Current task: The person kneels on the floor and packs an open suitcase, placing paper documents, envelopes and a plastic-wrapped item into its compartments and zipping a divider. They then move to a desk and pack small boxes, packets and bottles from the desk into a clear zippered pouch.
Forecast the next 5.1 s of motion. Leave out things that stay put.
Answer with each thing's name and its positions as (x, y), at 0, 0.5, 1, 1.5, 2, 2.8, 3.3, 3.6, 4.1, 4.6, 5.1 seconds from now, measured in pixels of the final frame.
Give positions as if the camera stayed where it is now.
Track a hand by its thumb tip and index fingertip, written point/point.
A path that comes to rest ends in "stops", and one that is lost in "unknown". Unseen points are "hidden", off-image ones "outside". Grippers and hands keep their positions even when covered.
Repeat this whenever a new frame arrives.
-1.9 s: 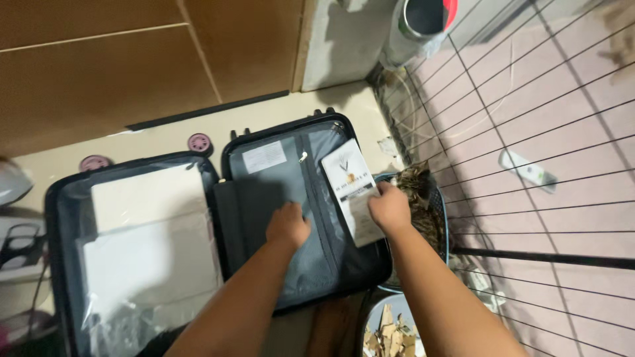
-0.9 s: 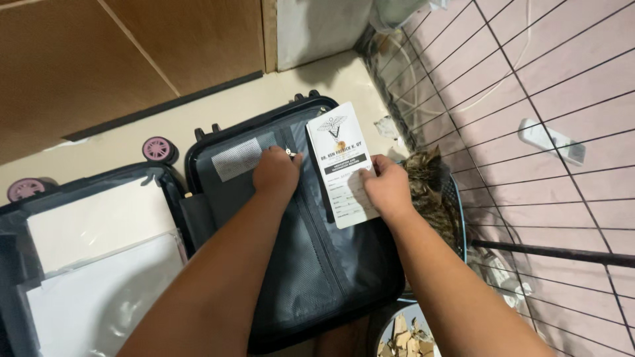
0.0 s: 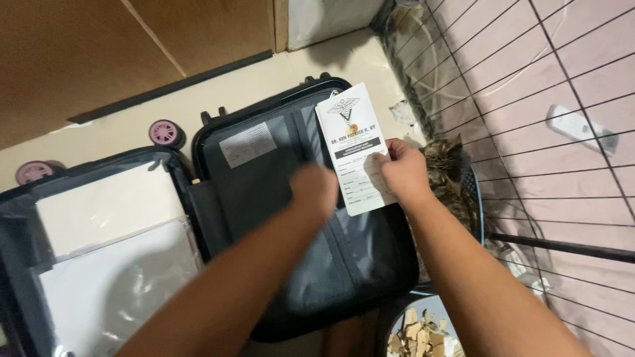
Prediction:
white veterinary record booklet: (357, 150) (358, 152) (345, 154) (295, 191) (222, 217) stops
clear plastic sleeve of white papers: (117, 288) (117, 288) (117, 288) (117, 288) (117, 288) (117, 288) (30, 238) (136, 196) (232, 206) (205, 191) (249, 232)
metal zipper pull of the mesh pocket: (329, 227) (348, 288) stops
left hand: (324, 188)/(325, 188) (305, 229)/(321, 211) (302, 209)/(307, 204) (293, 221)/(300, 213) (296, 229)/(307, 218) (103, 274)/(113, 237) (4, 233)/(21, 200) (97, 209)/(106, 171) (175, 203)/(127, 142) (161, 201)/(178, 169) (201, 224)/(211, 196)
right hand: (375, 156)/(375, 153) (374, 157)/(376, 152) (369, 156)/(375, 148) (318, 207)/(322, 199) (316, 207)/(309, 201) (293, 222)/(289, 215) (223, 279)/(222, 267) (240, 214)/(258, 191) (280, 207)/(274, 195) (290, 199)/(298, 167) (289, 236)/(284, 223)

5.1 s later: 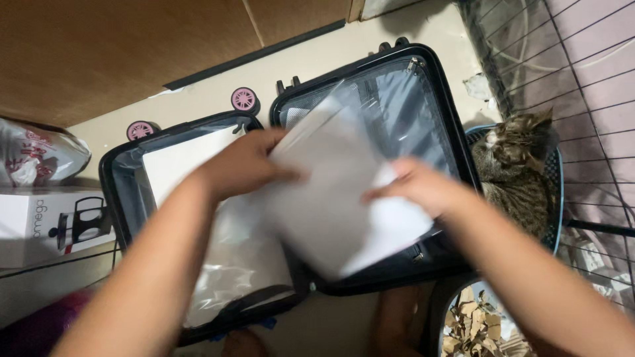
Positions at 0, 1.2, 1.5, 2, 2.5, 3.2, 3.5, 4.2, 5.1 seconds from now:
clear plastic sleeve of white papers: (342, 188) (431, 149) (398, 156) (441, 142) (439, 136) (364, 209) (364, 226) (397, 163) (375, 176)
left hand: (301, 178)/(304, 155) (367, 208)/(372, 201) (369, 209)/(376, 202) (384, 211)/(380, 195) (385, 119)/(300, 93) (341, 179)/(341, 139) (334, 187)/(335, 170) (334, 130)/(289, 99) (351, 123)/(332, 124)
right hand: (370, 199)/(362, 188) (458, 154)/(463, 150) (410, 159)/(405, 154) (466, 155)/(469, 154) (465, 147)/(459, 132) (390, 195)/(385, 192) (383, 199)/(380, 193) (424, 149)/(425, 141) (414, 153)/(412, 142)

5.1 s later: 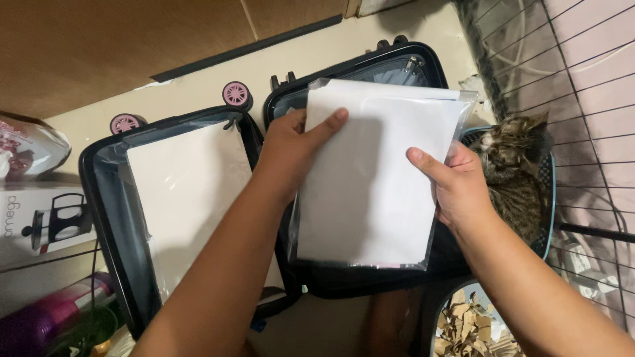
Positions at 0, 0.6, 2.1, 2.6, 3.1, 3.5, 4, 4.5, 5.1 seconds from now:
clear plastic sleeve of white papers: (372, 176) (367, 185) (386, 194) (370, 196) (385, 226) (387, 219) (359, 192) (395, 198) (435, 154)
left hand: (349, 120)/(328, 120) (336, 150)/(344, 137) (305, 152)/(298, 133) (314, 185)/(313, 173) (310, 202)/(329, 188) (342, 176)/(335, 144) (339, 141)/(335, 131) (347, 147)/(347, 160) (401, 125)/(396, 134)
right hand: (413, 152)/(410, 140) (393, 170)/(384, 156) (427, 167)/(409, 159) (404, 171)/(395, 161) (397, 176)/(387, 168) (397, 176)/(388, 159) (387, 167)/(386, 157) (416, 176)/(405, 159) (455, 145)/(453, 117)

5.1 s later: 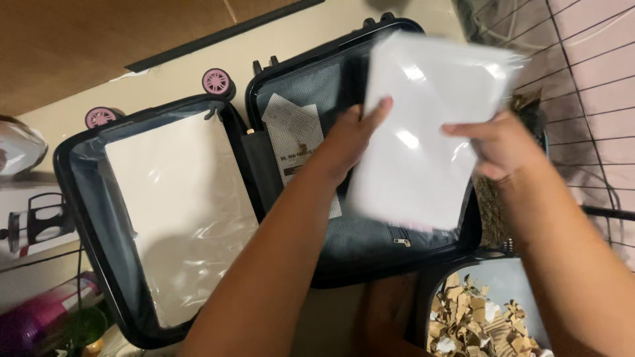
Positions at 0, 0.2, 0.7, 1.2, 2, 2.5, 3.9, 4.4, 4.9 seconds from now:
clear plastic sleeve of white papers: (427, 134) (474, 100) (455, 112) (355, 151) (323, 155) stops
left hand: (389, 104)/(386, 115) (392, 176)/(380, 151) (344, 177)/(350, 165) (363, 181)/(372, 172) (365, 194)/(369, 169) (381, 241)/(352, 190) (384, 257)/(347, 182) (330, 259)/(297, 232) outside
right hand: (446, 124)/(443, 94) (485, 102)/(494, 90) (471, 110)/(476, 99) (373, 159)/(364, 150) (394, 223)/(382, 202) (401, 261)/(392, 239) (368, 115)/(367, 113) (342, 185)/(350, 137) unknown

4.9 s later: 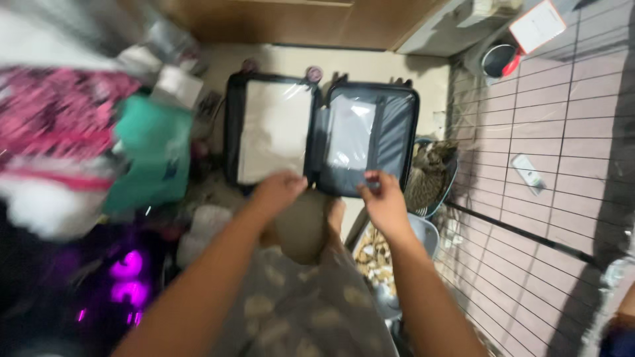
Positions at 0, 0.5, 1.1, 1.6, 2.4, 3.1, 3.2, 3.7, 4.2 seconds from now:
black tablet case: hidden hidden outside outside outside outside outside (264, 261) (320, 163)
left hand: (304, 182)/(298, 184) (246, 214)/(256, 223) (198, 336)/(215, 330) outside outside outside outside (249, 302)/(274, 302) (284, 185)/(274, 214)
right hand: (360, 189)/(367, 178) (346, 183)/(344, 169) (199, 306)/(199, 289) outside outside outside outside/(221, 354) (280, 213)/(277, 208) (357, 164)/(355, 152)

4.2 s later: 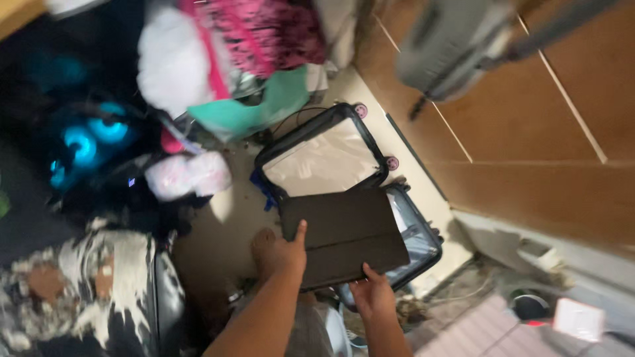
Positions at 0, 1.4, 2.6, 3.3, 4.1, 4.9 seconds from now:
black tablet case: (343, 236) (331, 170) (321, 173) (317, 178) stops
left hand: (305, 225)/(271, 233) (300, 216)/(293, 216) (287, 202)/(286, 198) (284, 198)/(282, 196) (304, 200)/(299, 198) (162, 258)/(171, 257)
right hand: (367, 267)/(372, 255) (332, 211)/(334, 208) (335, 189)/(359, 162) (336, 187)/(351, 171) (348, 218)/(349, 215) (183, 271)/(184, 256)

